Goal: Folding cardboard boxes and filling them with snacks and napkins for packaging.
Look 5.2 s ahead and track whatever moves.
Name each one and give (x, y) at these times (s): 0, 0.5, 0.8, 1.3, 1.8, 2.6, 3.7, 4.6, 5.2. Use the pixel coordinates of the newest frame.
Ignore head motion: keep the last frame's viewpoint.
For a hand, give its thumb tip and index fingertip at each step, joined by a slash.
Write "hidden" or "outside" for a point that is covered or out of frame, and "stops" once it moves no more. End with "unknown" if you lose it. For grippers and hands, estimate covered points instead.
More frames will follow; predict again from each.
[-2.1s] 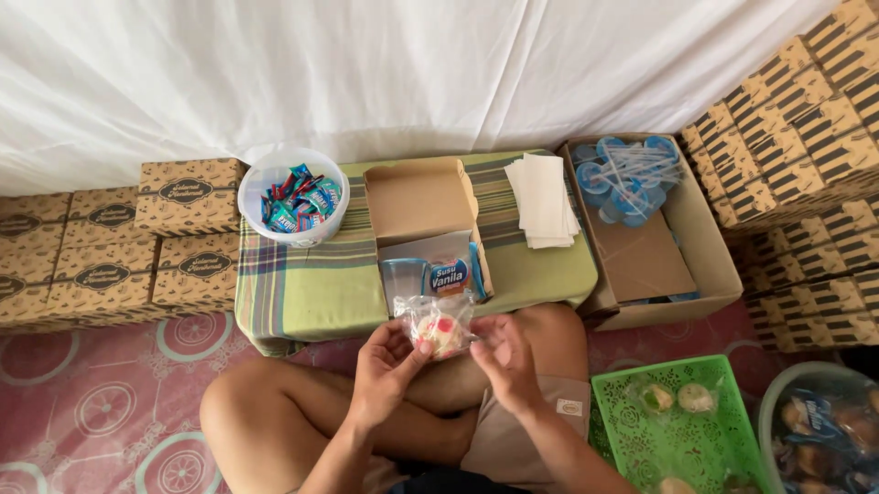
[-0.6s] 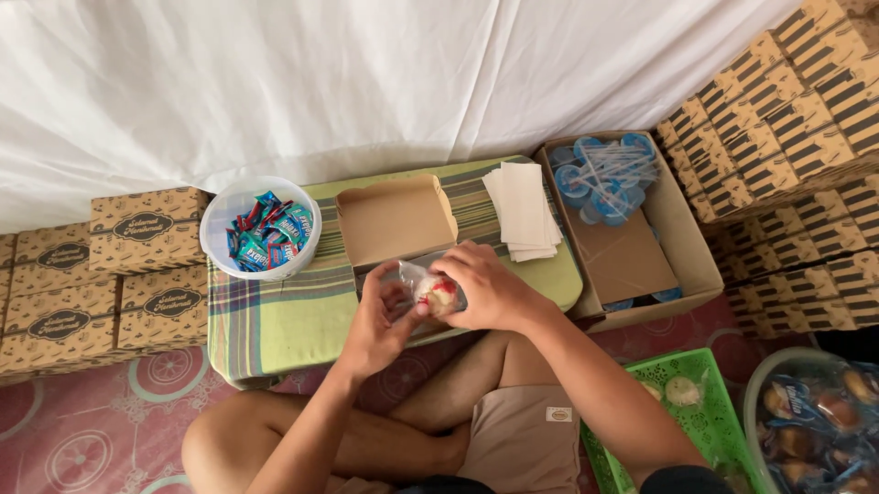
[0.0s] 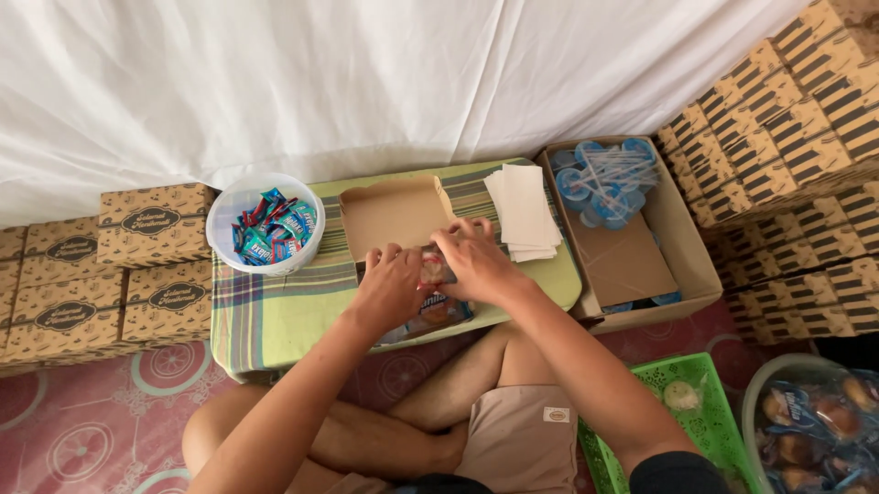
small blue candy packet: hidden hidden hidden hidden (267, 231) hidden (443, 296) hidden hidden
left hand: (424, 292)/(415, 260) (427, 289)/(402, 271) (421, 280)/(404, 257) (263, 248)/(252, 230) (264, 243)/(268, 239) (454, 307)/(456, 273) (433, 295)/(430, 300) (364, 241)/(364, 243) (369, 263)/(357, 252)
right hand: (438, 290)/(435, 250) (439, 295)/(432, 250) (451, 270)/(449, 244) (503, 279)/(511, 279) (501, 281)/(513, 281) (500, 280)/(513, 277) (501, 280)/(512, 279) (445, 221)/(445, 214) (456, 237)/(455, 215)

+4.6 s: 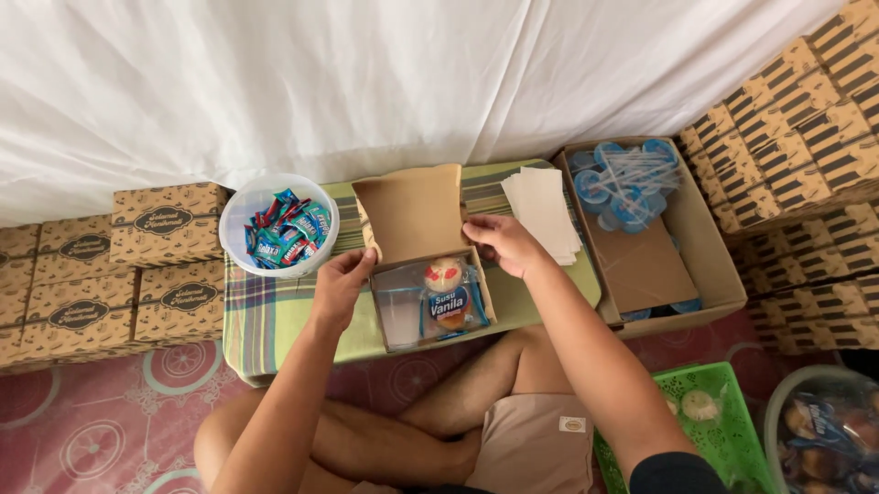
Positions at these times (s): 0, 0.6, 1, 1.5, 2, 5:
patterned cardboard snack box: (424, 270) (427, 277) (434, 297) (434, 309) (434, 316) (33, 242)
left hand: (377, 249)/(377, 251) (382, 273)/(370, 260) (361, 297)/(374, 270) (421, 360)/(425, 321) (423, 350)/(397, 307) (138, 316)/(122, 329)
right hand: (461, 229)/(460, 221) (473, 247)/(471, 224) (491, 272)/(476, 250) (469, 326)/(460, 292) (464, 329)/(492, 275) unknown

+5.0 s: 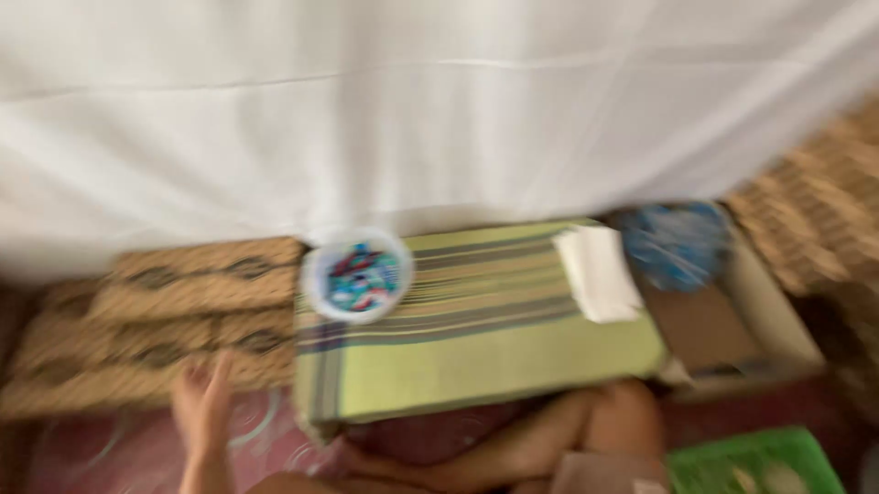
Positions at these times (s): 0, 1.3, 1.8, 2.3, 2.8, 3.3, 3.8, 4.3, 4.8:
patterned cardboard snack box: hidden outside outside (561, 307) (533, 314) (534, 307) (516, 309) (507, 313) (507, 313)

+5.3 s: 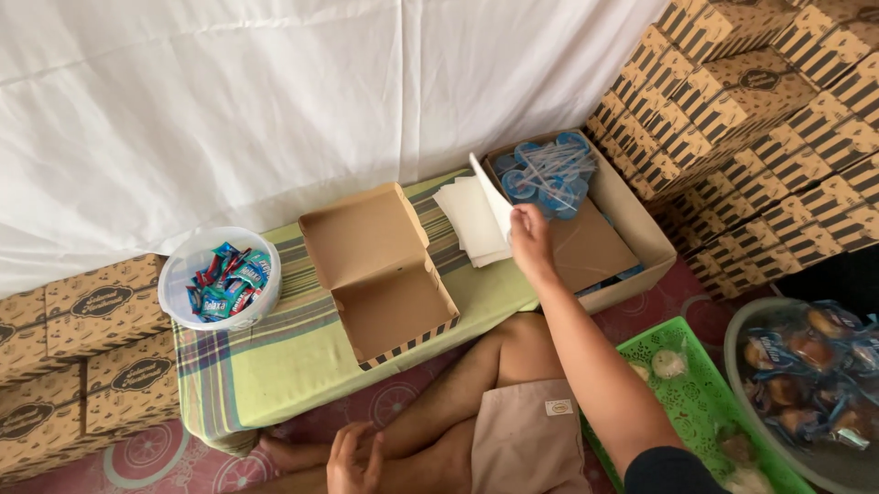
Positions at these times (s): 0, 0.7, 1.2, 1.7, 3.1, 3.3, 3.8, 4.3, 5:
white paper napkin: (492, 196) (423, 361) (415, 403) (420, 390) (443, 425) (440, 411) (404, 318) (396, 302) (406, 307)
left hand: (379, 435)/(372, 425) (413, 385)/(408, 378) (423, 414)/(407, 400) (392, 409)/(390, 404) (390, 432)/(382, 424) (391, 421)/(384, 411) (370, 286)/(370, 275) (380, 271)/(377, 272) (409, 286)/(404, 243)
right hand: (513, 214)/(510, 214) (490, 348)/(478, 353) (451, 412)/(446, 379) (457, 385)/(454, 371) (474, 397)/(480, 407) (475, 385)/(475, 379) (430, 359)/(465, 306) (387, 367)/(404, 328) (378, 389)/(409, 341)

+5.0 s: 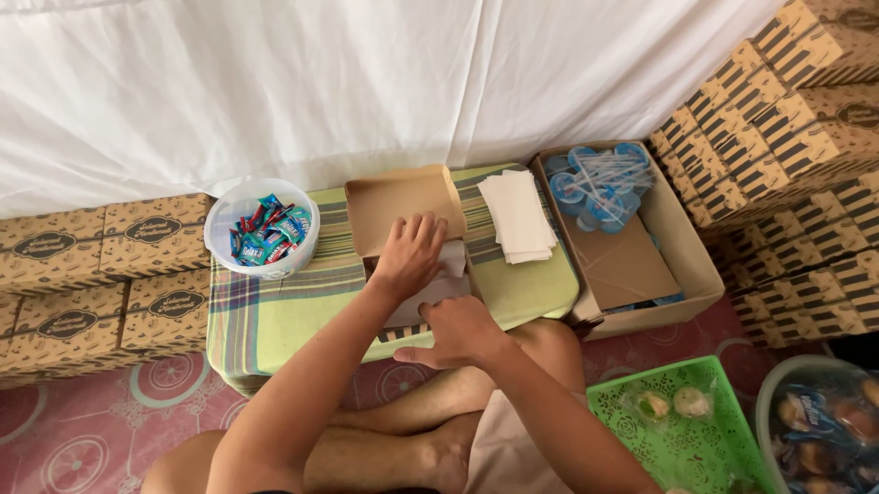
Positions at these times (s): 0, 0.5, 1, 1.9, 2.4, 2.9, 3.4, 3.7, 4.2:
left hand: (438, 267)/(442, 223) (440, 264)/(451, 225) (450, 259)/(451, 216) (422, 263)/(442, 214) (401, 263)/(427, 223) (401, 240)/(418, 220) (405, 235)/(416, 220) (403, 240)/(417, 219) (403, 242)/(420, 220)
right hand: (393, 358)/(429, 320) (398, 369)/(431, 327) (400, 374)/(432, 332) (401, 375)/(435, 336) (399, 379)/(434, 337) (390, 377)/(423, 329) (364, 387)/(392, 323) (369, 374)/(406, 316) (387, 360)/(433, 308)

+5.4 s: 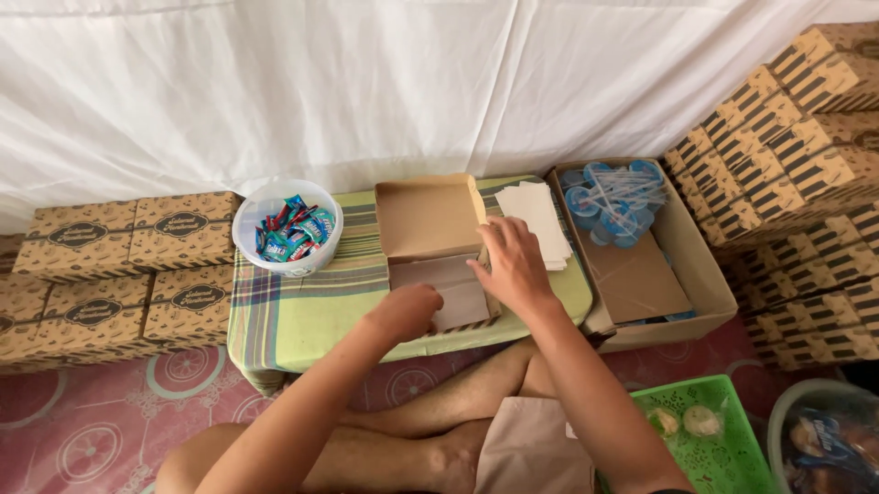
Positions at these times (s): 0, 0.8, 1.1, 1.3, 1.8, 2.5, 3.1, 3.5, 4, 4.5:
left hand: (431, 329)/(430, 315) (429, 323)/(433, 310) (426, 322)/(433, 309) (427, 324)/(433, 309) (427, 326)/(432, 307) (435, 303)/(432, 292) (433, 307)/(431, 287) (434, 325)/(435, 285) (433, 326)/(435, 287) (412, 286)/(418, 275)
right hand: (474, 264)/(477, 230) (429, 258)/(426, 223) (429, 257)/(426, 220) (428, 255)/(428, 227) (429, 253)/(431, 234) (452, 255)/(435, 219) (458, 243)/(438, 226) (459, 241)/(438, 228) (463, 236)/(435, 220) (463, 260)/(450, 246)

